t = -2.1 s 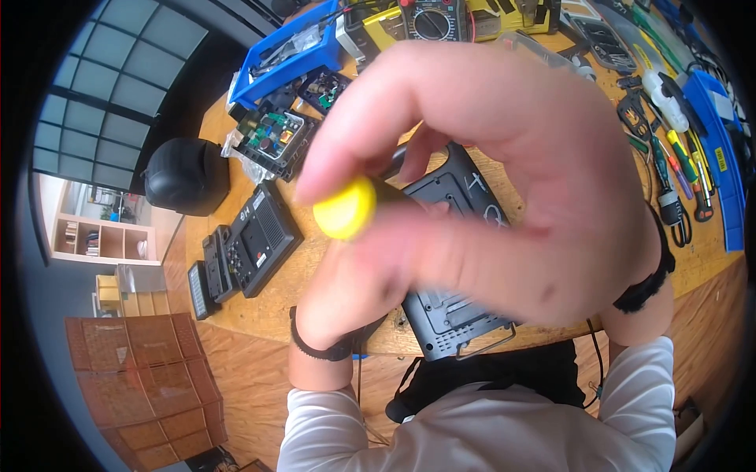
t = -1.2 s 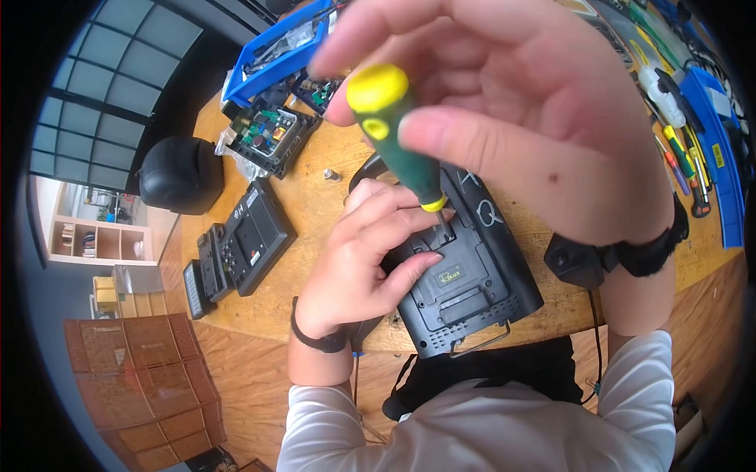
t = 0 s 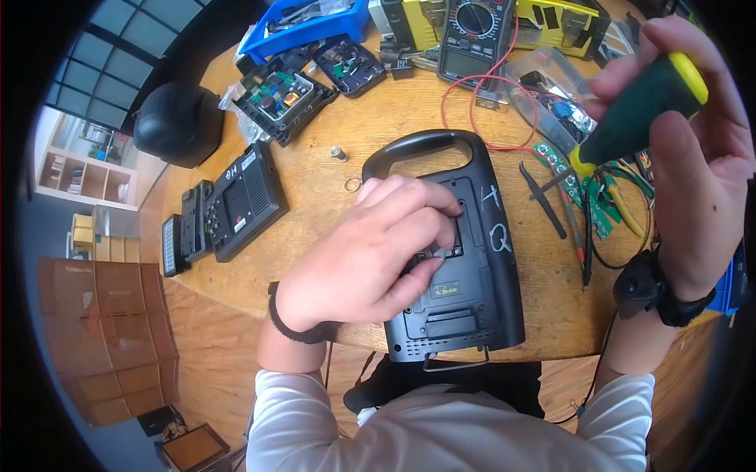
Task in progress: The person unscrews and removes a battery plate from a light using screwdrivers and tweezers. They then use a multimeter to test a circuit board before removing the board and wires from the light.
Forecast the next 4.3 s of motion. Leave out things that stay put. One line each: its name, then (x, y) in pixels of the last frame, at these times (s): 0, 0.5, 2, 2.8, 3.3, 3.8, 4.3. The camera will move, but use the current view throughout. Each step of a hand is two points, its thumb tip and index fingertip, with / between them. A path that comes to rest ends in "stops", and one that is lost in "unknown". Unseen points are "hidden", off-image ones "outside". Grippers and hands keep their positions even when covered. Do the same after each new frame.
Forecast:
green and yellow screwdriver: hidden hidden (537, 266) (536, 233) (538, 235) (542, 243) (542, 243)
purple screwdriver with orange collar: (677, 221) (677, 221) (677, 221) (677, 221) (677, 221) (677, 218) (695, 208)
black light unit with handle and battery plate: (443, 251) (441, 253) (444, 230) (451, 228) (453, 227) (455, 229) (443, 224)
left hand: (424, 260)/(439, 246) (438, 266)/(442, 233) (414, 232)/(434, 227) (420, 239)/(432, 215) (429, 243)/(425, 216) (430, 243)/(424, 215) (422, 236)/(435, 200)

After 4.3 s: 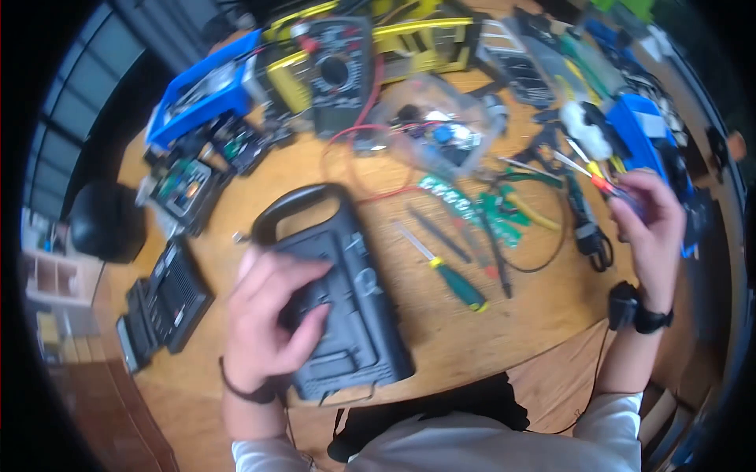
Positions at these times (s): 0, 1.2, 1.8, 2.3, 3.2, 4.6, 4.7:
purple screwdriver with orange collar: (607, 188) (301, 266) (277, 292) (267, 293) (321, 265) (395, 282) (400, 277)
black light unit with handle and battery plate: (331, 295) (318, 316) (316, 320) (316, 318) (316, 314) (317, 308) (317, 308)
left hand: (317, 309)/(316, 276) (311, 308)/(306, 255) (314, 299)/(313, 285) (319, 304)/(311, 286) (307, 292)/(310, 279) (314, 316)/(317, 289) (313, 315)/(318, 289)
right hand: (610, 204)/(616, 177) (280, 250)/(247, 232) (251, 277)/(225, 269) (245, 277)/(217, 271) (318, 259)/(275, 243) (416, 276)/(406, 265) (423, 268)/(415, 258)

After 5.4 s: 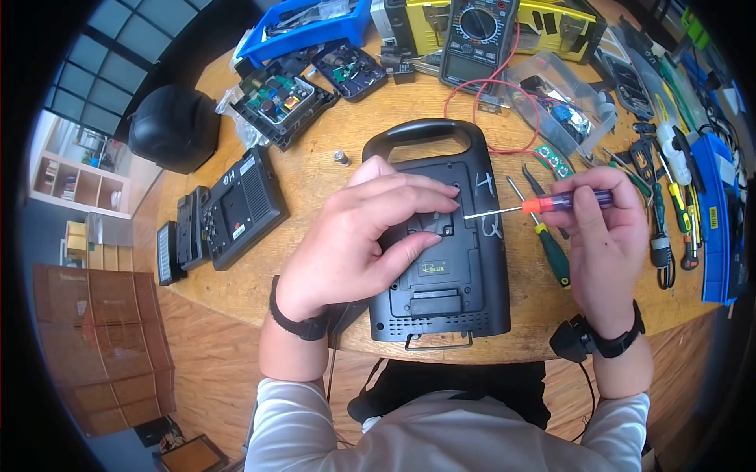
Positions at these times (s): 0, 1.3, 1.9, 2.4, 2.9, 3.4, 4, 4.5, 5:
purple screwdriver with orange collar: (543, 204) (520, 199) (499, 198) (490, 186) (440, 177) (449, 193) (457, 174) (449, 175) (451, 178)
left hand: (429, 239)/(445, 210) (427, 243)/(444, 214) (421, 239)/(445, 214) (423, 238)/(445, 214) (422, 241)/(441, 217) (424, 244)/(442, 222) (424, 240)/(440, 221) (441, 243)/(442, 213) (452, 229)/(452, 202)
right hand: (576, 189)/(570, 179) (548, 172)/(545, 162) (504, 172)/(503, 129) (512, 186)/(509, 154) (549, 197)/(551, 171) (516, 203)/(517, 173) (470, 198)/(466, 166) (444, 197)/(440, 164) (452, 205)/(449, 170)

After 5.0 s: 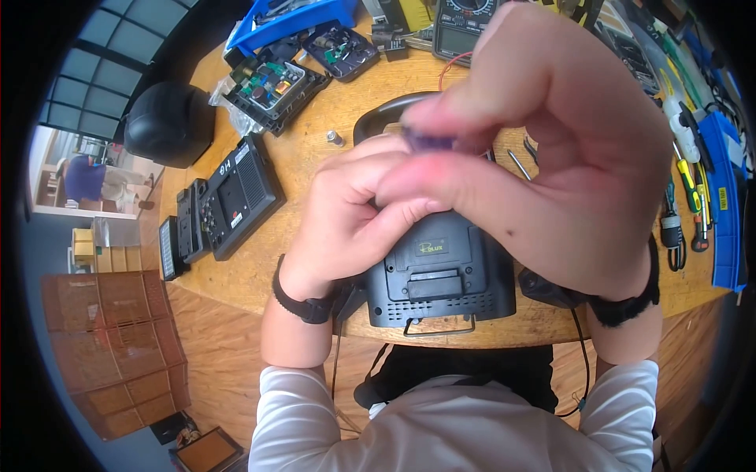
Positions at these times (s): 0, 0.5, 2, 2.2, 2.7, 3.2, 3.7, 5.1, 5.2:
purple screwdriver with orange collar: (431, 143) (453, 158) (451, 155) (434, 156) (435, 164) (436, 175) (451, 159) (515, 167) (494, 157)
left hand: (446, 204)/(444, 175) (445, 202)/(443, 184) (421, 226)/(431, 176) (419, 222)/(430, 176) (417, 222)/(432, 182) (418, 219)/(437, 174) (420, 220)/(438, 175) (412, 223)/(415, 205) (412, 224)/(415, 206)
right hand: (436, 175)/(427, 133) (442, 175)/(433, 140) (462, 167)/(440, 130) (435, 165)/(427, 94) (428, 191)/(435, 119) (439, 234)/(456, 149) (454, 204)/(465, 131) (418, 177)/(456, 149) (400, 200)/(443, 167)

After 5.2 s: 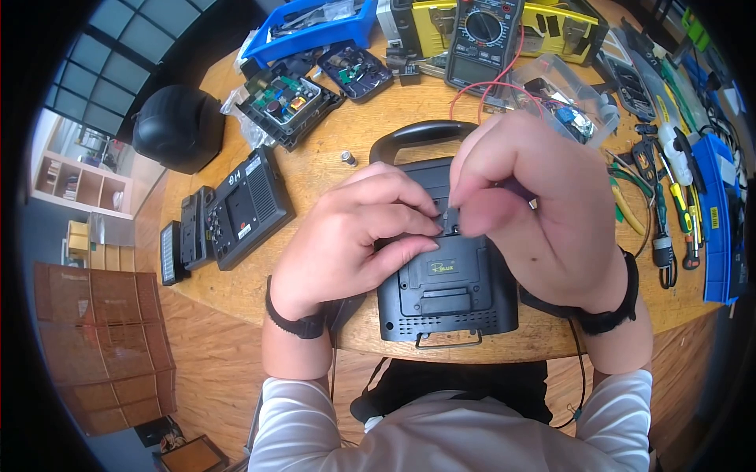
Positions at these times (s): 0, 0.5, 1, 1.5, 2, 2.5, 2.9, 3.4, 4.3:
purple screwdriver with orange collar: (515, 191) (475, 192) (462, 193) (467, 185) (472, 170) (475, 175) (463, 190) (471, 172) (441, 173)
left hand: (428, 244)/(433, 228) (458, 230)/(457, 209) (456, 228)/(457, 213) (448, 244)/(453, 213) (426, 241)/(446, 208) (425, 243)/(448, 209) (427, 242)/(451, 206) (427, 244)/(449, 208) (436, 246)/(452, 210)
right hand: (439, 224)/(470, 197) (440, 216)/(409, 160) (433, 215)/(434, 152) (444, 208)/(459, 160) (452, 185)/(474, 136) (461, 190)/(454, 147) (468, 144)/(431, 124) (455, 176)/(444, 145) (429, 189)/(413, 111)

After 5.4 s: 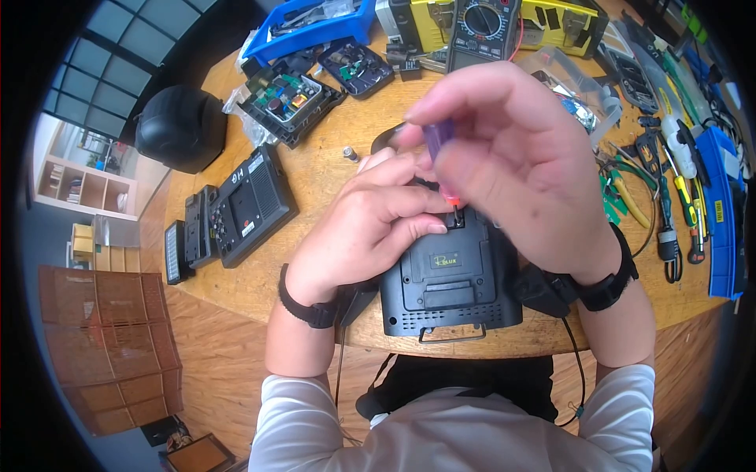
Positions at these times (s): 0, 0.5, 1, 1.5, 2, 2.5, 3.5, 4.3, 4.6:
purple screwdriver with orange collar: (444, 165) (472, 183) (473, 187) (468, 171) (476, 166) (468, 171) (452, 180) (465, 174) (464, 172)
left hand: (438, 235)/(446, 210) (438, 239)/(454, 207) (438, 236)/(454, 205) (445, 232)/(456, 203) (446, 232)/(450, 197) (426, 235)/(438, 173) (398, 213)/(419, 185) (419, 234)/(428, 197) (425, 234)/(431, 195)
right hand: (438, 167)/(420, 113) (461, 187)/(445, 142) (474, 168)/(448, 139) (469, 158)/(452, 114) (467, 174)/(446, 131) (453, 220)/(444, 184) (467, 223)/(464, 212) (471, 177)/(436, 154) (459, 162)/(433, 117)

